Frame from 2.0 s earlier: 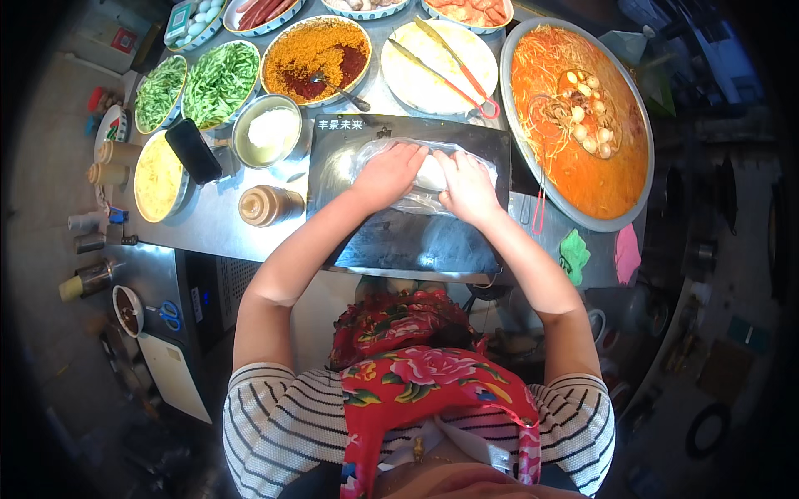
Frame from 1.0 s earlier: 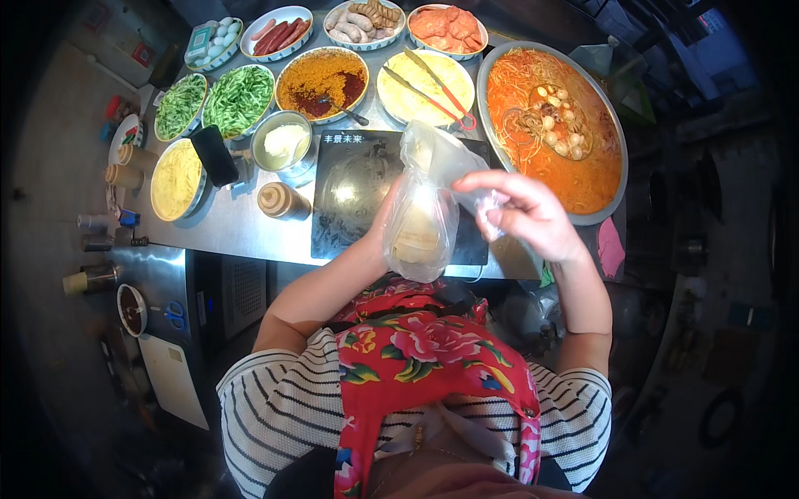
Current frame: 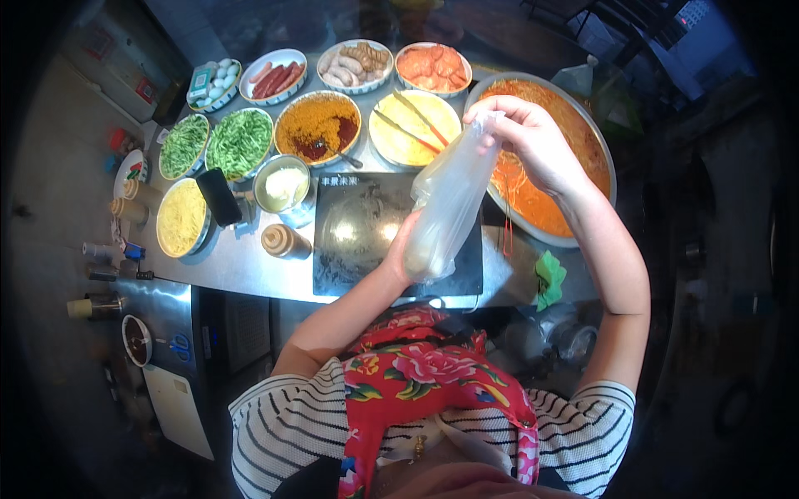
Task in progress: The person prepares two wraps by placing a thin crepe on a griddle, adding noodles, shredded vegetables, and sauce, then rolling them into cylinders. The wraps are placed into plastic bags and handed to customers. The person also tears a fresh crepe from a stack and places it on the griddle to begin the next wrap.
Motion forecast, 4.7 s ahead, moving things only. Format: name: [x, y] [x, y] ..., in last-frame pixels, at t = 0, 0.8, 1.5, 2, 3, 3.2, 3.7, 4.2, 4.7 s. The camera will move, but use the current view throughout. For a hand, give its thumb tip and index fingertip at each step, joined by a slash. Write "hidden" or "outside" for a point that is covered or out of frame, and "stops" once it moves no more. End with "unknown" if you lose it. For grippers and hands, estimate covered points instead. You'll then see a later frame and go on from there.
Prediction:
rolled crepe wrap: [437, 231] [412, 22] outside hidden hidden hidden hidden hidden hidden
clear plastic bag: [449, 202] [415, 8] outside hidden hidden hidden hidden hidden hidden
left hand: [426, 206]/[453, 204] [325, 310]/[334, 303] [331, 290]/[343, 284] [393, 306]/[406, 308] [450, 395]/[460, 393] [447, 393]/[458, 393] [412, 389]/[422, 389] [420, 388]/[429, 387] [427, 388]/[436, 387]
right hand: [485, 126]/[469, 124] outside [360, 165]/[333, 139] [404, 332]/[402, 308] [450, 404]/[457, 386] [446, 405]/[454, 387] [416, 404]/[421, 385] [424, 401]/[428, 383] [431, 400]/[434, 382]

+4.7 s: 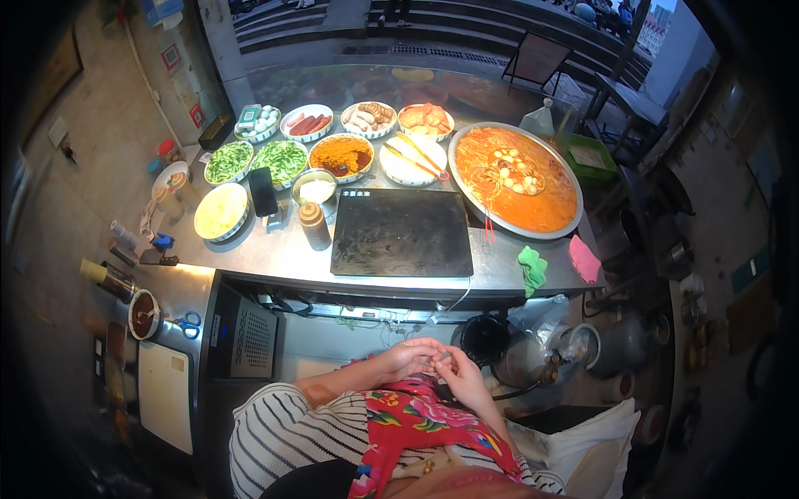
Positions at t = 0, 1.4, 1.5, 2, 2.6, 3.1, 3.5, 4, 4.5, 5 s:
left hand: [433, 351]/[441, 350] [436, 381]/[439, 386] [438, 386]/[441, 392] [473, 419]/[475, 423] [551, 483]/[558, 482] [564, 482]/[569, 482] [570, 476]/[571, 480] [563, 484]/[566, 483] [573, 478]/[576, 477] [558, 486]/[562, 484]
right hand: [437, 366]/[439, 350] [436, 411]/[446, 397] [444, 421]/[453, 408] outside [568, 492]/[567, 490] outside/[570, 497] [552, 498]/[557, 496] [567, 496]/[569, 495] [546, 498]/[549, 497] [559, 495]/[563, 492]

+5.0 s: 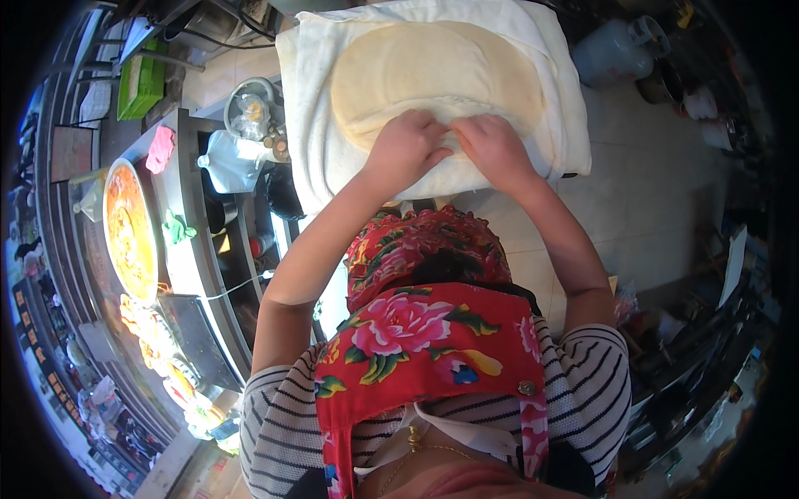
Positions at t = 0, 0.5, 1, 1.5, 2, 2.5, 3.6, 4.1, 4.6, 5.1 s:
thin round crepe: [434, 72] [433, 73] [431, 77] [428, 79] [432, 78] [433, 76] [429, 80] [428, 81] [425, 84] [422, 89]
left hand: [440, 143]/[440, 133] [433, 108]/[433, 102] [431, 153]/[441, 141] [448, 152]/[447, 147] [445, 146]/[443, 140] [443, 136]/[439, 132] [426, 145]/[424, 144] [425, 148]/[424, 144] [422, 153]/[425, 148] [410, 191]/[425, 161]
right hand: [462, 138]/[458, 130] [461, 160]/[459, 152] [465, 156]/[464, 154] [464, 151]/[462, 145] [461, 144]/[460, 140] [457, 156]/[454, 143] [450, 161]/[446, 152] [439, 157]/[440, 150] stops

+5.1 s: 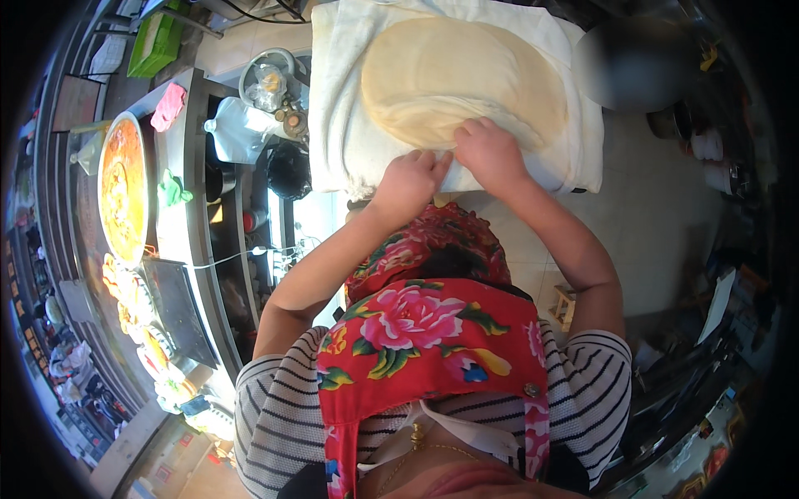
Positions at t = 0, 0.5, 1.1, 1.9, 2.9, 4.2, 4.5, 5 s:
left hand: [430, 181]/[451, 151] [429, 182]/[448, 152] [434, 175]/[446, 152] [461, 126]/[453, 116] [467, 142]/[469, 131] [475, 126]/[465, 120] stops
right hand: [465, 149]/[466, 145] [465, 150]/[467, 146] [470, 138]/[473, 135] [482, 128]/[482, 125] [495, 137]/[494, 136] [477, 142]/[478, 134] stops

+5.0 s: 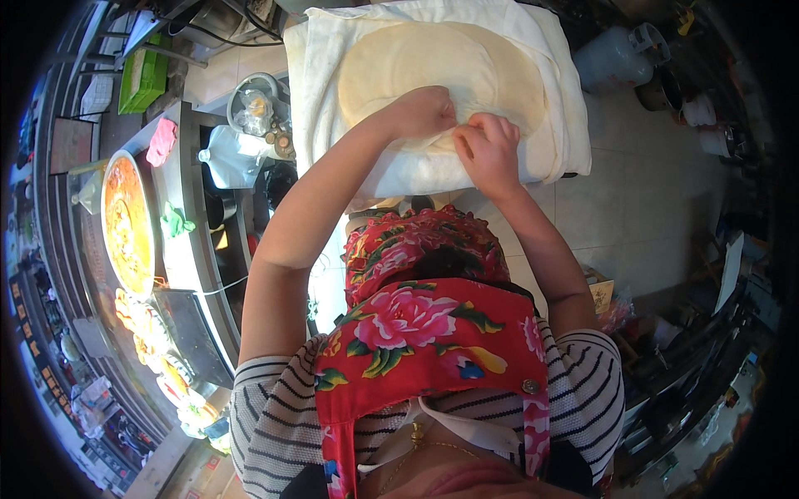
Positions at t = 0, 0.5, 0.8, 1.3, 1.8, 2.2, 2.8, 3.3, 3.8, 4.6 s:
left hand: [452, 124]/[446, 121] [447, 141]/[440, 134] [421, 153]/[420, 145] [411, 131]/[407, 125] [411, 118]/[404, 115] [416, 123]/[416, 116] [450, 146]/[457, 151] [452, 144]/[457, 155] [449, 149]/[451, 160] [426, 150]/[435, 135]
right hand: [458, 140]/[460, 132] [465, 134]/[469, 127] [458, 147]/[456, 142] [451, 123]/[454, 121] [455, 153]/[451, 141] [457, 150]/[457, 146] [459, 137]/[462, 140] [462, 141]/[461, 141] [465, 140]/[465, 135] [446, 122]/[453, 118]

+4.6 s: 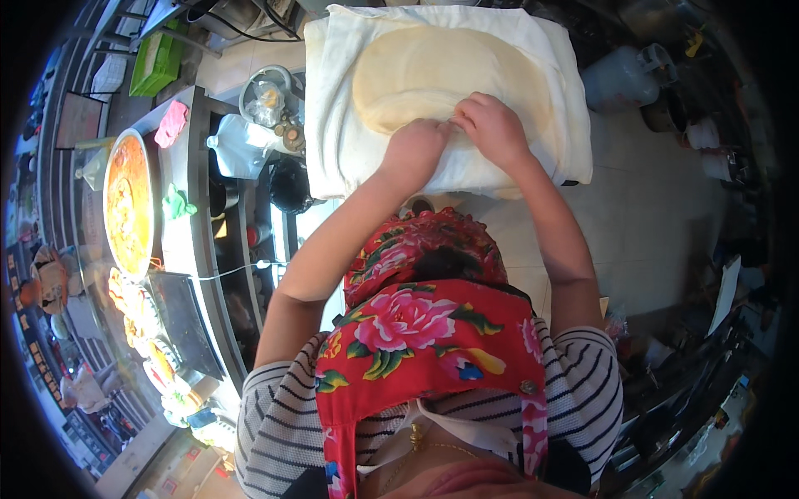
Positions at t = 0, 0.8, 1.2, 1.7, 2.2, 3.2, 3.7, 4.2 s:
thin round crepe: [449, 76] [448, 79] [449, 82] [448, 80] [448, 81] [465, 69] stops
left hand: [435, 148]/[444, 134] [438, 132]/[449, 120] [463, 154]/[469, 151] [452, 140]/[455, 141] [462, 133]/[468, 142] [486, 117]/[490, 129] [483, 107]/[489, 127] [479, 106]/[490, 117]
right hand: [456, 121]/[463, 118] [472, 151]/[471, 147] [473, 135]/[471, 136] [470, 126]/[473, 129] [469, 126]/[468, 128] [491, 114]/[490, 105] [486, 100]/[488, 96] [488, 103]/[482, 99]

